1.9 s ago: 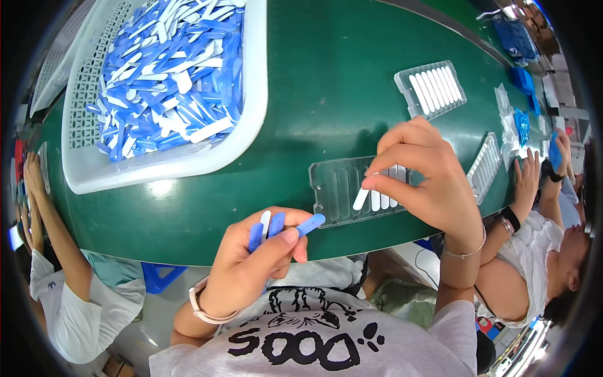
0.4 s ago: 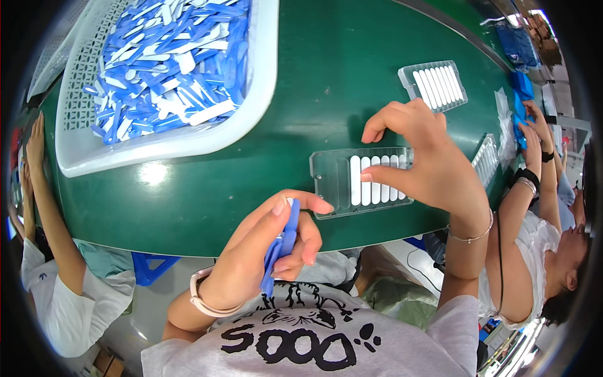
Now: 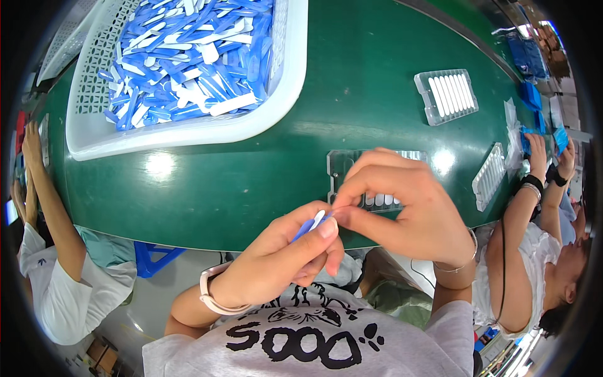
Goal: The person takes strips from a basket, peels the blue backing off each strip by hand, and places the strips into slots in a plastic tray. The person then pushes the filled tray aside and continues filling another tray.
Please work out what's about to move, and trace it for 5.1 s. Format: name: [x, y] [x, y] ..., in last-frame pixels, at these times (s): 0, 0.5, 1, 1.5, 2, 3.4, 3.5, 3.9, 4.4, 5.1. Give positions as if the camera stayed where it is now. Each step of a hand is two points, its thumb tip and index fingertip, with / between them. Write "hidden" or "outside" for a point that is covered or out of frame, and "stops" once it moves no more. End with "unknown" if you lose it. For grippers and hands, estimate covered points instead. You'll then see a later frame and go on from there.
clear slotted plastic tray: [377, 177] [377, 177] [377, 177] [377, 177] [377, 177] [357, 153] [350, 110] [390, 75] stops
clear slotted plastic tray: [489, 176] [489, 176] [489, 176] [489, 176] [489, 176] [489, 176] [489, 176] [479, 179] [349, 182] [304, 186]
bunch of blue and white strips: [310, 227] [290, 242] [290, 243] [292, 236] [282, 222] [240, 218] [244, 209] [266, 208] [292, 207] [255, 230]
blue and white strip: [332, 213] [357, 186] [358, 176] [361, 176] [361, 176] hidden hidden hidden hidden hidden
left hand: [328, 215]/[351, 223] [293, 188]/[332, 214] [281, 190]/[334, 209] [323, 230]/[335, 236] [311, 219]/[311, 228] [263, 210]/[264, 211] [263, 216]/[268, 226] [310, 221]/[306, 222] [310, 193]/[310, 197] [255, 194]/[299, 206]
right hand: [349, 213]/[350, 209] [371, 232]/[369, 222] [349, 219]/[356, 190] [363, 228]/[361, 217] [350, 237]/[349, 223] [326, 191]/[303, 126] [328, 139]/[309, 70] [480, 160]/[484, 150] [374, 211]/[378, 162] [367, 203]/[372, 198]

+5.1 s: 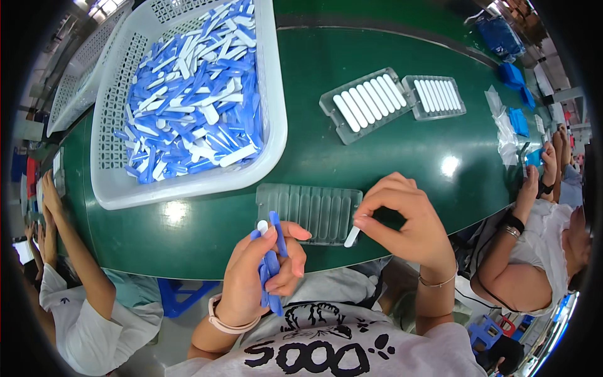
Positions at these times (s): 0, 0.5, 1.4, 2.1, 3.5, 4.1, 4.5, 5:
bunch of blue and white strips: [269, 256] [295, 262] [235, 262] [243, 271] [248, 262] [280, 263] [288, 259] [267, 241]
blue and white strip: [352, 236] [343, 220] stops
blue and white strip: hidden [322, 248] [335, 214] [325, 213] stops
blue and white strip: hidden hidden hidden [263, 303] [335, 207] [320, 200] stops
blue and white strip: hidden hidden hidden hidden hidden hidden [303, 244] [320, 220]
left hand: [266, 227]/[305, 232] [314, 256]/[336, 265] [223, 215]/[242, 231] [209, 199]/[222, 220] [230, 244]/[257, 236] [284, 271]/[308, 253] [290, 262]/[314, 260] [268, 247]/[293, 239]
right hand: [365, 220]/[368, 215] [354, 233]/[346, 214] [350, 205]/[351, 181] [301, 315]/[293, 311] [334, 214]/[339, 194] [318, 243]/[320, 222] [319, 239]/[320, 236] [334, 254]/[337, 253]

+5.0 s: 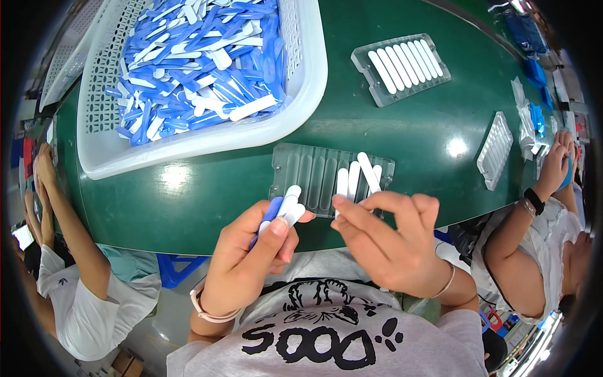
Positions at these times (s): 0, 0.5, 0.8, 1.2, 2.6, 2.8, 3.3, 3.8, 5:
bunch of blue and white strips: [280, 213] [282, 215] [243, 189] [235, 190] [350, 215] [348, 203] [344, 213] [335, 226] [330, 230]
blue and white strip: [368, 172] [364, 170] [361, 188] [358, 188] [397, 184] stops
left hand: [282, 221]/[309, 212] [281, 223]/[305, 216] [243, 195]/[261, 183] [232, 193]/[245, 186] [374, 210]/[383, 213] [360, 198]/[376, 210] [348, 203]/[369, 222] [348, 220]/[362, 233] [348, 228]/[358, 244]
right hand: [354, 230]/[358, 229] [389, 207]/[379, 185] [349, 242]/[356, 210] [350, 243]/[360, 205] [387, 244]/[387, 241] [382, 245]/[378, 238] [373, 257]/[368, 260] [441, 186]/[434, 172] [384, 166]/[380, 135]

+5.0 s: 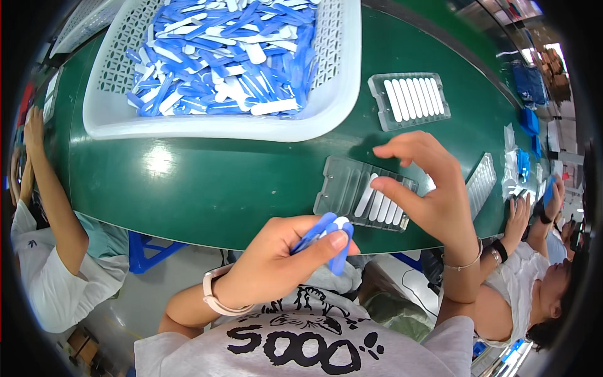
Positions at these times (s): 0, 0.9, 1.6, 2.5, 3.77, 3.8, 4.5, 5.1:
bunch of blue and white strips: [325, 236] [341, 259] [296, 223] [278, 224] [308, 213] [309, 213] [309, 230] hidden
blue and white strip: hidden hidden [403, 195] [360, 194] [362, 189] [362, 189] hidden hidden
blue and white strip: hidden hidden [325, 238] [316, 243] [352, 190] [351, 190] stops
blue and white strip: hidden hidden hidden hidden hidden hidden [341, 196] [367, 205]
blue and white strip: hidden hidden hidden hidden hidden hidden [333, 223] [329, 241]
left hand: [344, 234]/[348, 252] [367, 267]/[362, 272] [325, 228]/[334, 226] [324, 240]/[302, 244] [313, 216]/[340, 226] [314, 217]/[342, 226] [320, 227]/[328, 234] [317, 247]/[313, 244]
right hand: [382, 184]/[384, 155] [376, 250]/[379, 252] [416, 207]/[430, 209] [376, 183]/[384, 159] [359, 194]/[357, 159] [357, 199]/[354, 162] [365, 194]/[362, 193] [344, 172]/[342, 136]

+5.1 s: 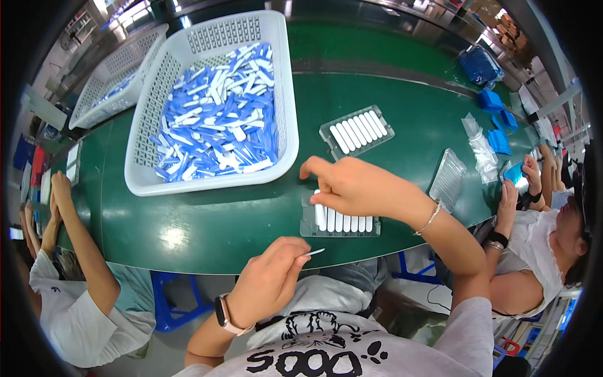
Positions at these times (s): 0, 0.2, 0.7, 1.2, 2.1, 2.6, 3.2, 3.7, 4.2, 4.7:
clear slotted plastic tray: [357, 132] [357, 132] [357, 132] [357, 132] [372, 162] [420, 140] stops
clear slotted plastic tray: [340, 216] [340, 216] [333, 212] [332, 208] [314, 194] [366, 158] stops
clear slotted plastic tray: [448, 179] [448, 179] [448, 179] [448, 179] [448, 179] [443, 186] [386, 202] [370, 218] [360, 226] [360, 226]
blue and white strip: [314, 252] [322, 244] [315, 240] [307, 235] [287, 223] [343, 179] [371, 238] [401, 237] [392, 220] [383, 226]
left hand: [305, 257]/[303, 257] [309, 251]/[307, 248] [308, 249]/[297, 247] [293, 240]/[291, 238] [277, 230]/[281, 239] [335, 181]/[333, 195] [362, 247]/[370, 240] [321, 248]/[338, 227] [337, 266]/[335, 247] [345, 258]/[358, 231]
right hand: [315, 200]/[307, 176] [308, 207]/[306, 171] [333, 245]/[328, 212] [334, 248]/[326, 212] [398, 178]/[374, 135] [426, 213]/[447, 191] [369, 249]/[376, 235] [394, 260]/[399, 253] [388, 233]/[397, 238] [394, 242]/[385, 234]

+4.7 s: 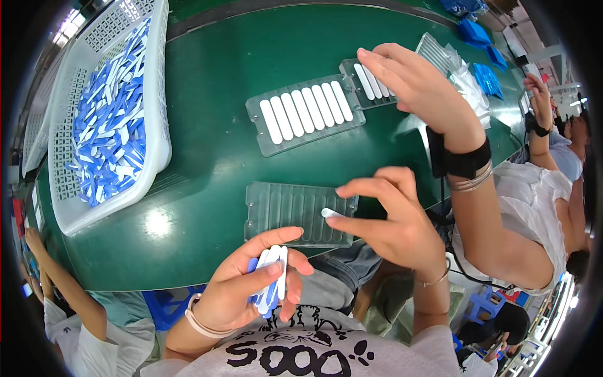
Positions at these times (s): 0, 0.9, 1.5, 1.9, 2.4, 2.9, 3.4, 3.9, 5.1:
bunch of blue and white strips: [269, 278] [294, 268] [276, 264] [276, 258] [286, 269] [288, 270] [284, 275] [278, 262] [275, 257]
blue and white strip: [333, 215] [341, 225] stops
blue and white strip: hidden [320, 280] [323, 267] [349, 219] [331, 223] stops
blue and white strip: hidden hidden hidden hidden [305, 254] [325, 248] [323, 223] [324, 214] [324, 214]
blue and white strip: hidden hidden hidden hidden hidden hidden [307, 270] [319, 233] [307, 216]
left hand: [278, 270]/[298, 226] [313, 262]/[327, 239] [300, 261]/[310, 266] [288, 251]/[302, 227] [297, 266]/[311, 249] [304, 275]/[320, 272] [302, 278]/[313, 266] [289, 269]/[310, 255] [262, 252]/[294, 262]
right hand: [355, 229]/[339, 223] [327, 290]/[329, 274] [339, 271]/[336, 253] [357, 236]/[363, 228] [347, 242]/[341, 217] [345, 234]/[346, 229] [331, 219]/[335, 204] [342, 218]/[347, 211] [317, 228]/[317, 220]

